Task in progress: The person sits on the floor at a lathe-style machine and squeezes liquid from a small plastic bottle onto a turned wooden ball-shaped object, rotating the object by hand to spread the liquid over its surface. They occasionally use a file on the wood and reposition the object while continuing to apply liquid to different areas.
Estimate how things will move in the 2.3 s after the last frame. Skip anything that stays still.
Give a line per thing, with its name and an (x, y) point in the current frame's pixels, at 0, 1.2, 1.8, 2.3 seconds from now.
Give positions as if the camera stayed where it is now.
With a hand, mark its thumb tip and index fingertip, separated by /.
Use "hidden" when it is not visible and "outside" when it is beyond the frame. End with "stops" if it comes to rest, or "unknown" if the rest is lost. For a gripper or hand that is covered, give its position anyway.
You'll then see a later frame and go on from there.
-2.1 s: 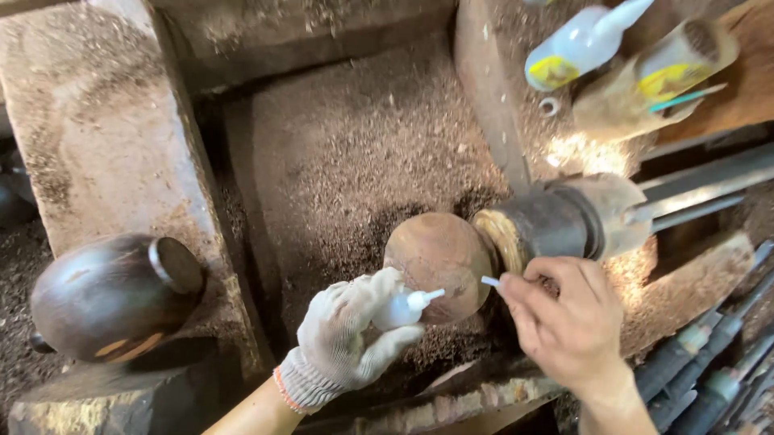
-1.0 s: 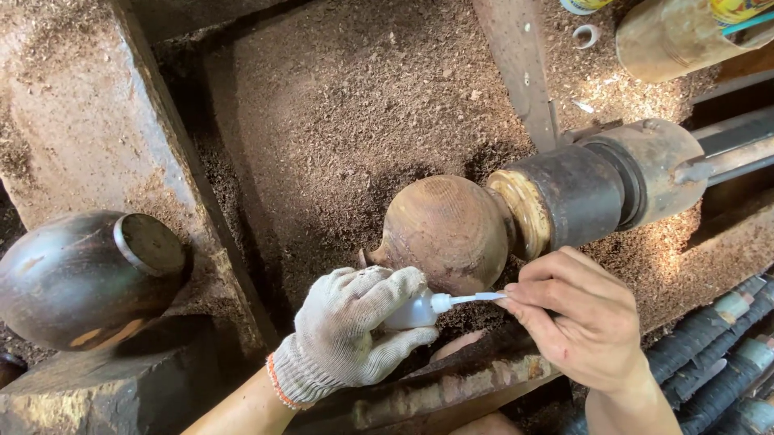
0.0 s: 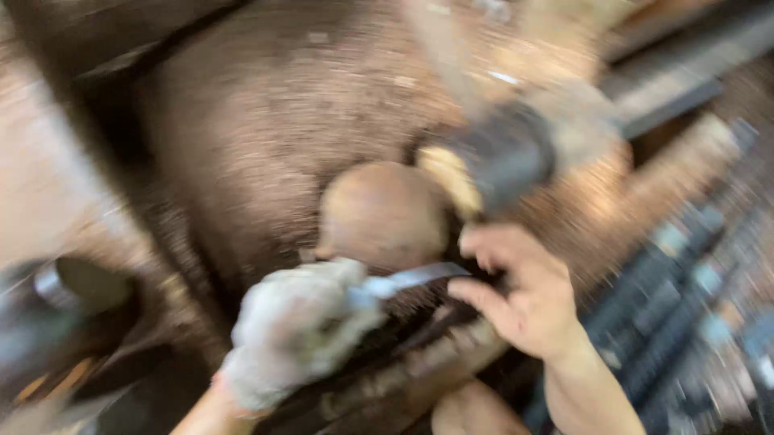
small plastic squeeze bottle: (358, 296) hidden (613, 403) (640, 393)
thin plastic nozzle tip: (423, 273) hidden (679, 375) (706, 378)
blue-handled scissors: hidden (706, 283) (760, 375) (684, 385)
right hand: (457, 284)/(471, 262) (689, 295)/(726, 296) (748, 363)/(747, 350) outside/(676, 342)

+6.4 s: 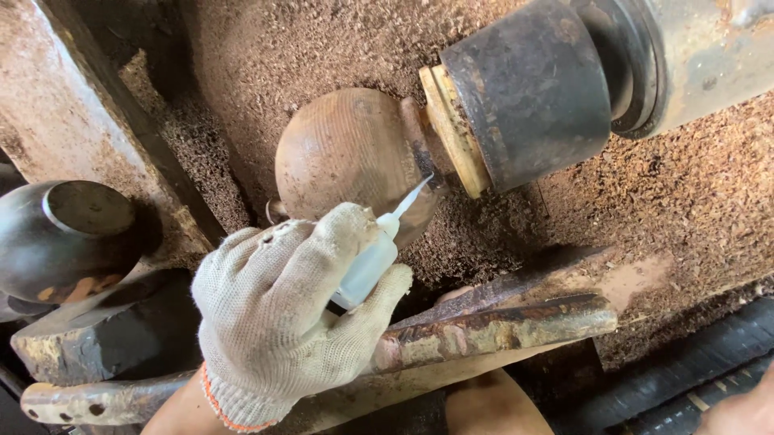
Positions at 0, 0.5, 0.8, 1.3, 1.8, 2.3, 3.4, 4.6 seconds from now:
small plastic squeeze bottle: (364, 266) (362, 237) (365, 238) (239, 188) (255, 181) (252, 176) (237, 187) (283, 189)
thin plastic nozzle tip: (412, 196) (403, 168) (406, 169) (306, 106) (287, 101) (288, 89) (281, 100) (341, 131)
left hand: (404, 267)/(366, 214) (402, 235)/(358, 184) (406, 241)/(368, 191) (266, 212)/(240, 161) (259, 213)/(243, 118) (248, 207)/(244, 118) (239, 217)/(230, 132) (301, 227)/(261, 137)

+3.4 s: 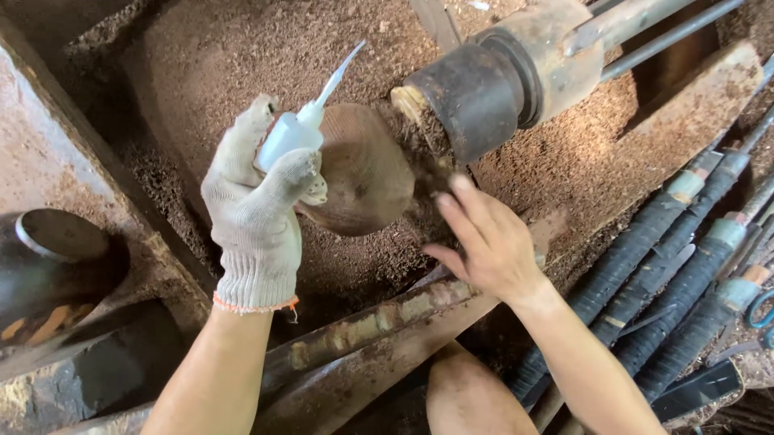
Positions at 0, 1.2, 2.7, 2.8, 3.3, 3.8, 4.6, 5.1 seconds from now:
small plastic squeeze bottle: (290, 141) (325, 144) (371, 197) (378, 201) (388, 216) (326, 180) (280, 157) (319, 254)
thin plastic nozzle tip: (339, 73) (385, 90) (415, 162) (418, 164) (418, 173) (387, 130) (294, 82) (340, 201)
turned wooden ball-shaped piece: (354, 169) (354, 169) (354, 169) (354, 169) (354, 169) (354, 169) (362, 187) (385, 161)
black cylindrical lathe chuck: (462, 104) (462, 104) (462, 104) (462, 104) (462, 104) (462, 104) (449, 169) (469, 116)
left hand: (306, 155)/(275, 104) (349, 166)/(300, 109) (402, 204)/(380, 170) (401, 197)/(381, 170) (404, 221)/(391, 187) (355, 190)/(323, 164) (291, 170)/(251, 121) (341, 274)/(287, 231)
right hand: (424, 249)/(442, 191) (444, 209)/(450, 163) (489, 265)/(493, 265) (497, 258)/(507, 261) (511, 220)/(510, 218) (429, 241)/(430, 222) (443, 107)/(452, 135) (468, 136)/(467, 115)

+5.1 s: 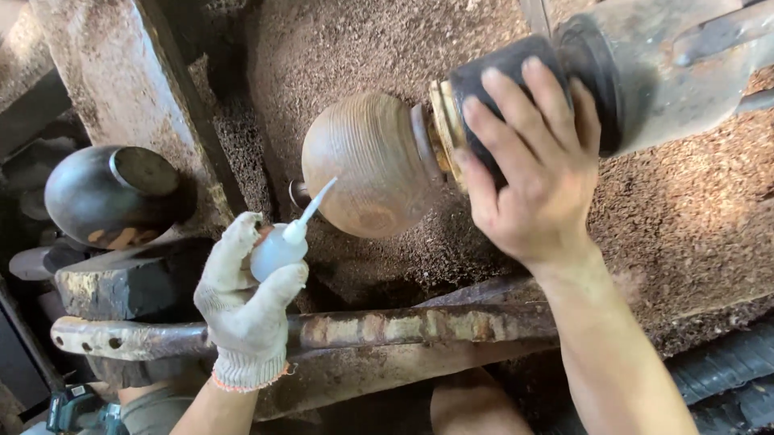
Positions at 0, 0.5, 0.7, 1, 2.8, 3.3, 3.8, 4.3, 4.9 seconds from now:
small plastic squeeze bottle: (278, 250) (346, 250) (358, 250) (357, 241) (308, 243) (333, 265) (362, 261) (343, 239) (347, 238)
thin plastic nozzle tip: (318, 201) (389, 189) (389, 198) (391, 184) (363, 185) (377, 208) (398, 209) (384, 178) (387, 174)
turned wooden ball-shaped piece: (369, 164) (354, 159) (351, 158) (354, 157) hidden (354, 166) (358, 161) stops
black cylindrical lathe chuck: (502, 111) (476, 115) (472, 114) (474, 117) hidden (486, 120) stops
left hand: (296, 273)/(251, 224) (378, 250)/(337, 210) (388, 247)/(350, 213) (390, 245)/(351, 214) (346, 249)/(304, 212) (368, 272)/(324, 230) (391, 264)/(359, 222) (377, 238)/(341, 200) (379, 231)/(346, 201)
right hand: (470, 144)/(473, 114) (446, 75)/(445, 71) (452, 76)/(448, 73) (453, 74)/(450, 72) unknown

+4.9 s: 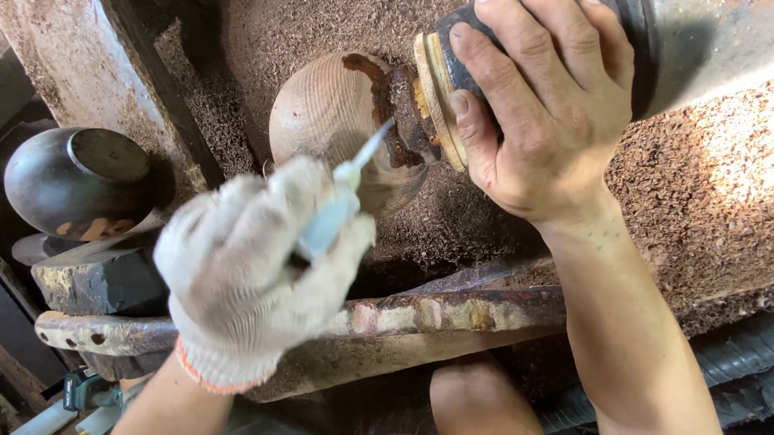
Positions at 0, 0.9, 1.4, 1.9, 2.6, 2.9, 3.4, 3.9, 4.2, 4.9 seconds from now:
small plastic squeeze bottle: (328, 221) (348, 246) (354, 244) (354, 247) (329, 227) (249, 266) (213, 268) (291, 231) (265, 232) (260, 231)
thin plastic nozzle tip: (373, 144) (386, 174) (393, 171) (391, 175) (381, 169) (314, 193) (281, 193) (356, 162) (323, 156) (314, 155)
turned wooden ball-shaped piece: (345, 128) (341, 132) (336, 130) (336, 132) (338, 132) (351, 143) (348, 152) (345, 161) (341, 164) (334, 156)
black cylindrical lathe chuck: (493, 79) (492, 81) (484, 78) (483, 84) (473, 93) (482, 99) (483, 110) (483, 121) (492, 100) (484, 86)
left hand: (366, 212)/(324, 177) (379, 240)/(342, 197) (385, 239)/(348, 198) (384, 243)/(347, 201) (369, 229)/(317, 173) (294, 262)/(230, 221) (257, 268)/(210, 239) (332, 235)/(278, 202) (296, 239)/(254, 203) (288, 241)/(237, 208)
right hand: (466, 88)/(460, 34) (474, 88)/(463, 35) (471, 86)/(458, 35) (481, 81)/(461, 38) outside/(471, 38) (499, 1)/(492, 31) unknown

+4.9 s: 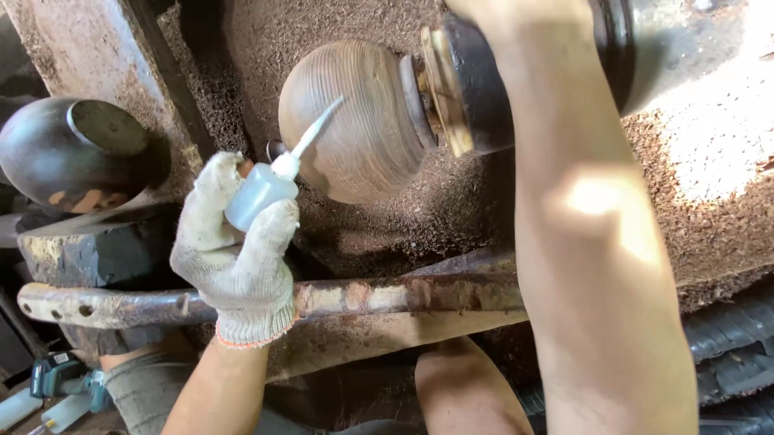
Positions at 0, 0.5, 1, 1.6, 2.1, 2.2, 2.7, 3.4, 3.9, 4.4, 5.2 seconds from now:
small plastic squeeze bottle: (260, 198) (266, 198) (239, 205) (188, 191) (165, 100) (180, 96) (179, 134) (160, 169) (187, 173) (172, 174) (171, 172)
thin plastic nozzle tip: (317, 126) (319, 129) (287, 139) (230, 139) (190, 82) (204, 81) (187, 140) (177, 141) (206, 145) (189, 156) (170, 155)
turned wooden ball-shaped piece: (342, 126) (337, 121) (340, 125) (327, 129) (300, 135) (295, 124) (317, 124) (249, 118) (264, 122) (260, 121) (252, 116)
black cylindrical lathe chuck: (484, 62) (475, 49) (456, 84) (380, 104) (249, 85) (244, 70) (282, 79) (164, 71) (186, 68) (182, 68) (180, 61)
left hand: (288, 209)/(237, 174) (289, 212)/(242, 176) (262, 215)/(219, 182) (193, 203)/(167, 159) (135, 90)/(170, 48) (155, 90)/(187, 47) (150, 144)/(203, 97) (175, 178)/(166, 135) (201, 183)/(194, 133) (188, 189)/(175, 133) (168, 185)/(173, 129)

